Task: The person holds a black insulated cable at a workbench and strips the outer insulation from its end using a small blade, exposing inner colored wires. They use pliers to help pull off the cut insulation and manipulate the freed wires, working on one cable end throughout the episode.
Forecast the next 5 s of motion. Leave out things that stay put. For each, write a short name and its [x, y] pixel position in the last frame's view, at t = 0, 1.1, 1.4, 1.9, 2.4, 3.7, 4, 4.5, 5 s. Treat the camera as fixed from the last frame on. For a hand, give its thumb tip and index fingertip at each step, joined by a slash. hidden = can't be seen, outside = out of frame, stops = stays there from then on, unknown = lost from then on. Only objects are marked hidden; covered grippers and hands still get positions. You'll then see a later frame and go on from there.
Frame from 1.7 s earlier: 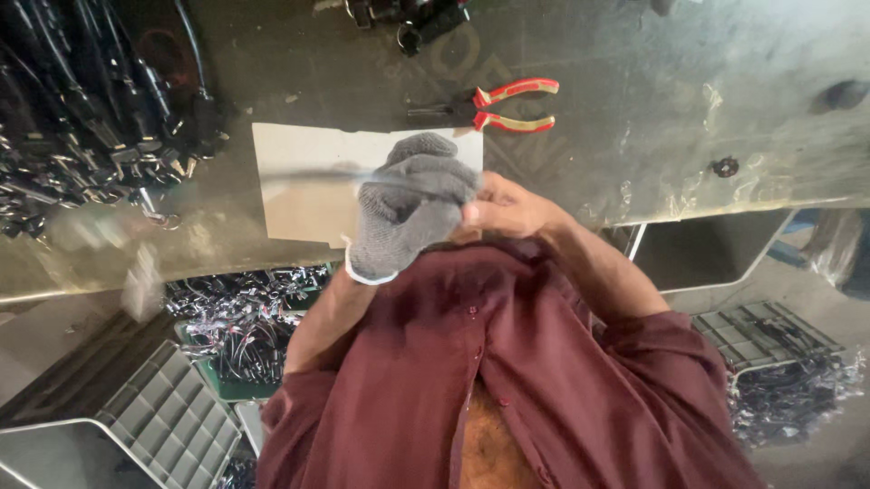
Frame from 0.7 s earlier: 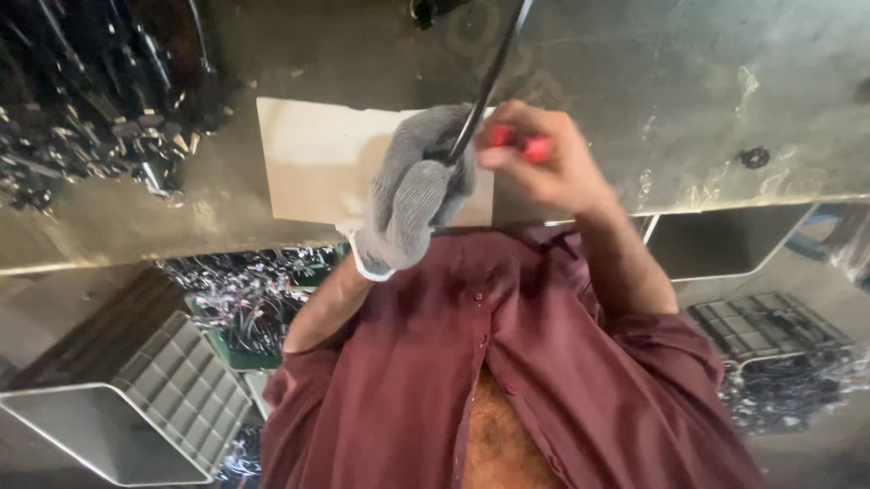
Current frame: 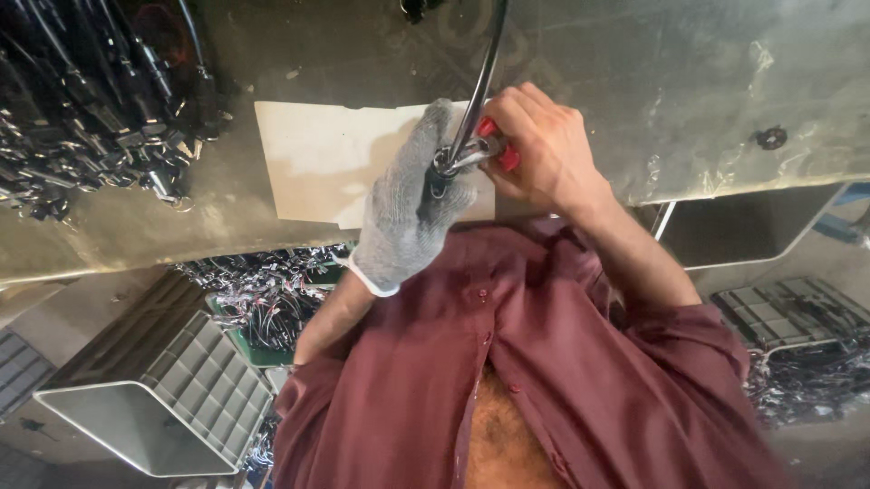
red and yellow needle-nose pliers: [487, 147] [483, 152] [482, 153] [520, 71] stops
black cable with key switch: [476, 102] [540, 164] [492, 109] hidden hidden hidden hidden hidden hidden
black cable with key switch: hidden hidden hidden hidden hidden [364, 131] [582, 239] [399, 78] [306, 202]
left hand: [472, 191]/[438, 112] [479, 235]/[481, 147] [460, 179]/[437, 97] [252, 112]/[121, 81] [398, 131]/[304, 64] [460, 167]/[462, 149] [543, 269]/[556, 248] [386, 169]/[424, 139] [426, 177]/[398, 139]
right hand: [482, 156]/[494, 122] [471, 171]/[491, 157] [471, 166]/[485, 132] unknown

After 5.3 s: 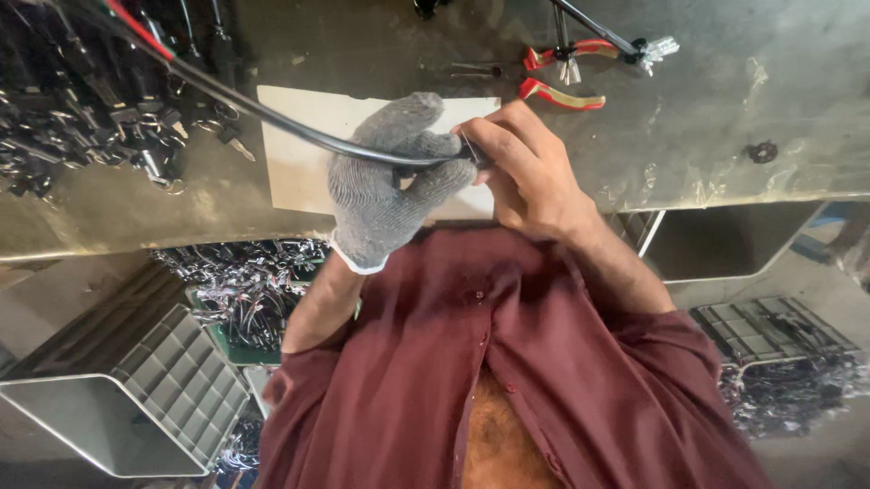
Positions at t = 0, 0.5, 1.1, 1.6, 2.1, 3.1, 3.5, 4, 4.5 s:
red and yellow needle-nose pliers: [530, 75] [530, 75] [530, 75] [530, 75] [543, 77] [495, 150] [491, 171] stops
black cable with key switch: [319, 139] [410, 76] [337, 236] [422, 65] [465, 84] [489, 107] [507, 118] [491, 96] [555, 145]
left hand: [467, 168]/[441, 132] [469, 157]/[442, 94] [469, 237]/[478, 206] [440, 122]/[446, 79] [442, 165]/[441, 135] [471, 206]/[429, 115] [462, 189]/[426, 136] [439, 163]/[412, 115] [491, 230]/[489, 142]
right hand: [489, 160]/[467, 124] [478, 160]/[473, 161] [482, 224]/[455, 212] [449, 158]/[468, 98] [543, 110]/[544, 62] [482, 156]/[493, 124] [473, 163]/[499, 142] [461, 190]/[481, 155] [454, 169]/[480, 147]

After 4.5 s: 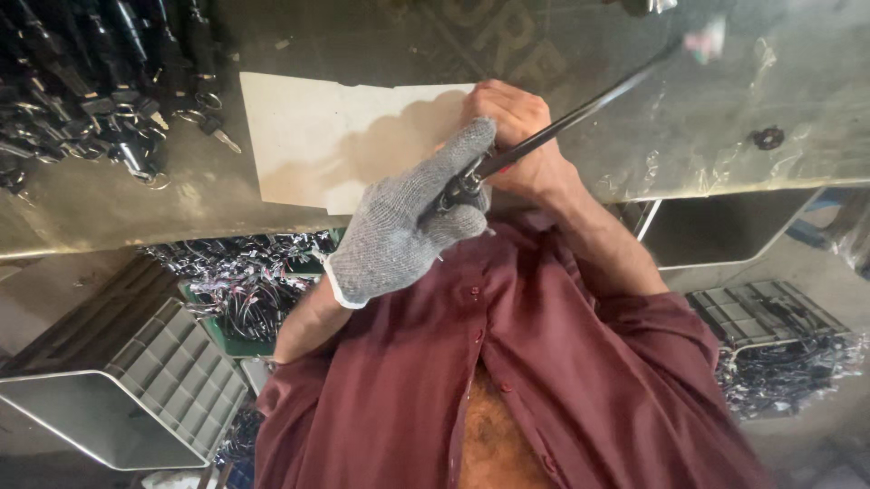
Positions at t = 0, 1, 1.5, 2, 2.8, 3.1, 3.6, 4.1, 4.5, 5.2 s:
red and yellow needle-nose pliers: [480, 158] [496, 162] [469, 130] [498, 93] stops
black cable with key switch: [551, 132] [583, 161] [442, 115] hidden hidden hidden hidden hidden hidden hidden
black cable with key switch: hidden hidden hidden hidden [310, 253] [375, 167] [352, 135] [573, 251] [430, 94] [302, 158]
left hand: [484, 222]/[481, 129] [481, 241]/[501, 158] [366, 165]/[409, 108] [329, 80]/outside [447, 109]/[467, 116] [270, 143]/[349, 123] [369, 172]/[384, 139] [533, 263]/[550, 261] [429, 113]/[444, 98] [468, 157]/[450, 127]
right hand: [446, 157]/[473, 134] [432, 175]/[480, 146] [452, 131]/[471, 92] [557, 0]/outside [433, 239]/[413, 219] [436, 175]/[434, 156] [396, 193]/[424, 180] [783, 271]/[670, 303] [641, 47]/outside [483, 145]/[468, 102]

